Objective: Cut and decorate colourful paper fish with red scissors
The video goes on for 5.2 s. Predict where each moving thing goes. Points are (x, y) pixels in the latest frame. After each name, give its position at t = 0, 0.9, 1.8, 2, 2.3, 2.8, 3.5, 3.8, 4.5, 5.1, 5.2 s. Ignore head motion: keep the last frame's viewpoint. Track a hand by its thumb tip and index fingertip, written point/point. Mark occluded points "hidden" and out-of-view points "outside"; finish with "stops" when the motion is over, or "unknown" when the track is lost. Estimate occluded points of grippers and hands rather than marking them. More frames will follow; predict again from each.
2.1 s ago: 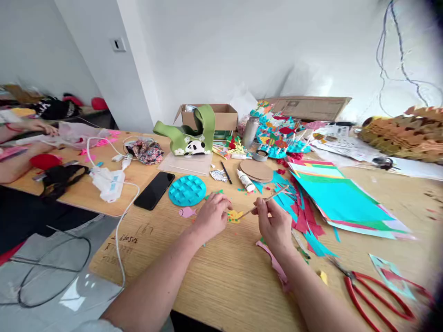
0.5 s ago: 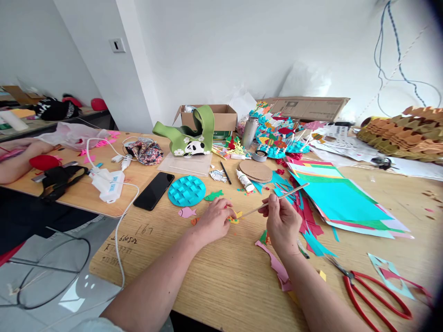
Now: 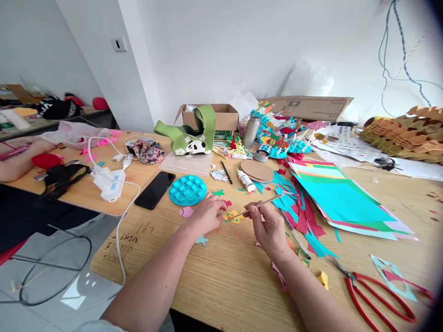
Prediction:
left hand: (220, 214)/(227, 211) (224, 215)/(228, 213) (221, 212)/(227, 213) (221, 213)/(228, 213) (221, 215)/(228, 214) (221, 216)/(228, 214) (222, 212)/(230, 214) (229, 217)/(236, 217) stops
right hand: (250, 208)/(246, 213) (248, 209)/(244, 215) (255, 207)/(250, 210) (258, 204)/(254, 208) stops

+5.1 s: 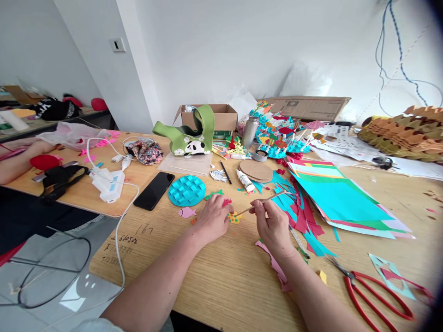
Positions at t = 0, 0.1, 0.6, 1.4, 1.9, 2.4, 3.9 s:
thin wooden stick: (260, 204) (260, 204) (264, 203) (254, 213) (261, 208) (258, 204) (253, 205)
right hand: (255, 203)/(252, 210) (256, 203)/(252, 210) (260, 203)/(256, 209) (250, 211)/(251, 224) (256, 207)/(252, 213) (253, 203)/(249, 207) (252, 205)/(248, 209)

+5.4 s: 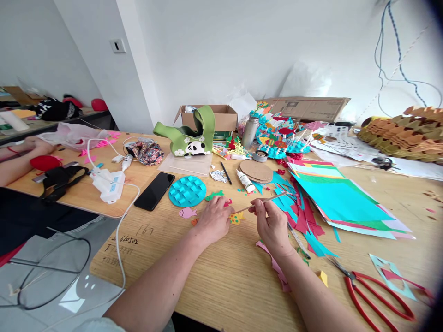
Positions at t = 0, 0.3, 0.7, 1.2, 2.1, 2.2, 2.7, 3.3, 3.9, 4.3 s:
thin wooden stick: (260, 204) (264, 203) (271, 203) (284, 203) (263, 212) (260, 215) (255, 215) (256, 215) (264, 211) (256, 213)
left hand: (228, 216)/(234, 214) (228, 217)/(234, 214) (227, 215)/(235, 213) (222, 205)/(227, 201) (230, 220)/(229, 217) (230, 222)/(228, 216) (229, 225)/(226, 217) (227, 212)/(226, 212) (227, 224)/(224, 217) (228, 224)/(223, 217)
right hand: (256, 202)/(252, 206) (260, 202)/(255, 207) (266, 202)/(260, 205) (278, 202)/(269, 202) (250, 207)/(252, 218) (248, 211)/(251, 222) (245, 217)/(247, 224) (247, 216)/(250, 223) (256, 206)/(251, 215) (249, 213)/(244, 220)

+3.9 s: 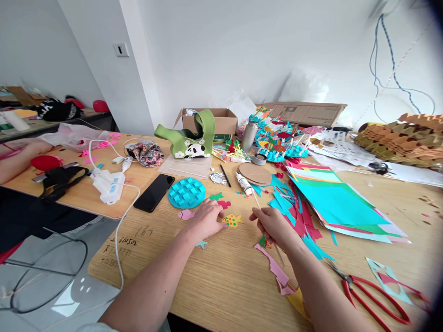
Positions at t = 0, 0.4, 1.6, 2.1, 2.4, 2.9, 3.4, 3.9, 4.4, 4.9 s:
thin wooden stick: (262, 214) (255, 216) (253, 220) (252, 219) (252, 219) (252, 221) (256, 216) (255, 214) stops
yellow spotted paper fish: (232, 220) (232, 220) (231, 223) (231, 222) (231, 222) (232, 222) (230, 211) (230, 210) (234, 225) (234, 219)
left hand: (226, 226)/(223, 219) (227, 226)/(222, 219) (227, 227)/(223, 219) (227, 226)/(223, 219) (227, 226)/(222, 219) (227, 226)/(222, 220) (223, 196)/(226, 203) (231, 209)/(229, 209) (236, 224)/(232, 223) (233, 212)/(231, 217)
right hand: (254, 208)/(250, 217) (248, 216)/(242, 223) (241, 222)/(243, 227) (241, 219)/(245, 230) (242, 217)/(244, 228) (241, 225)/(245, 231) (238, 211)/(244, 219) (239, 209)/(244, 216) (236, 218)/(241, 224) (237, 216)/(244, 221)

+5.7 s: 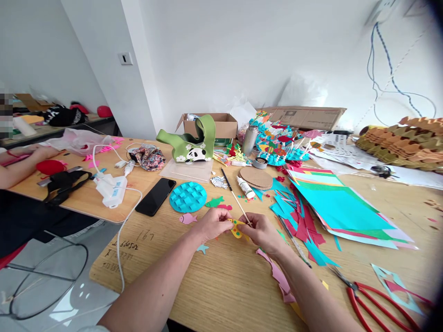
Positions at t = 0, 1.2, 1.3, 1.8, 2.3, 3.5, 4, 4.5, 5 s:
thin wooden stick: (249, 222) (250, 223) (250, 223) (254, 216) (254, 217) (252, 218) (252, 218) (256, 216) (255, 217)
yellow spotted paper fish: (237, 230) (239, 235) (239, 235) (235, 219) (235, 217) (232, 218) (233, 219) (235, 217) (237, 213)
left hand: (234, 226)/(232, 227) (233, 230)/(230, 230) (233, 230)/(230, 231) (229, 218)/(227, 220) (230, 219)/(230, 219) (227, 214)/(226, 215) (228, 216)/(227, 218) (230, 216)/(228, 220) (233, 216)/(231, 218)
right hand: (235, 225)/(239, 230) (238, 226)/(240, 230) (237, 226)/(241, 230) (242, 213)/(247, 223) (240, 218)/(245, 223) (240, 220)/(247, 226) (240, 222)/(247, 225) (243, 215)/(248, 221) (241, 216)/(245, 219)

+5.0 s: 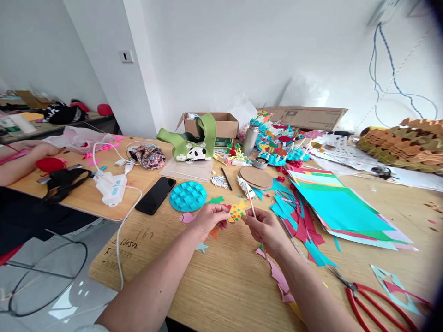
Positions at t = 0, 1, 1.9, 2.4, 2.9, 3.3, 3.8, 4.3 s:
thin wooden stick: (255, 217) (252, 217) (254, 217) (251, 219) stops
yellow spotted paper fish: (237, 213) (234, 216) (235, 220) (233, 222) (230, 214) (230, 220) (231, 221) (232, 230)
left hand: (233, 216)/(231, 217) (232, 219)/(229, 222) (232, 224)/(233, 225) (234, 225)/(233, 227) (233, 218)/(228, 219) (232, 215)/(231, 214) (232, 218)/(230, 218) (230, 222)/(232, 222)
right hand: (241, 215)/(245, 219) (239, 216)/(243, 222) (240, 216)/(244, 222) (237, 217)/(241, 224) (234, 222)/(238, 227) (236, 225)/(240, 229) stops

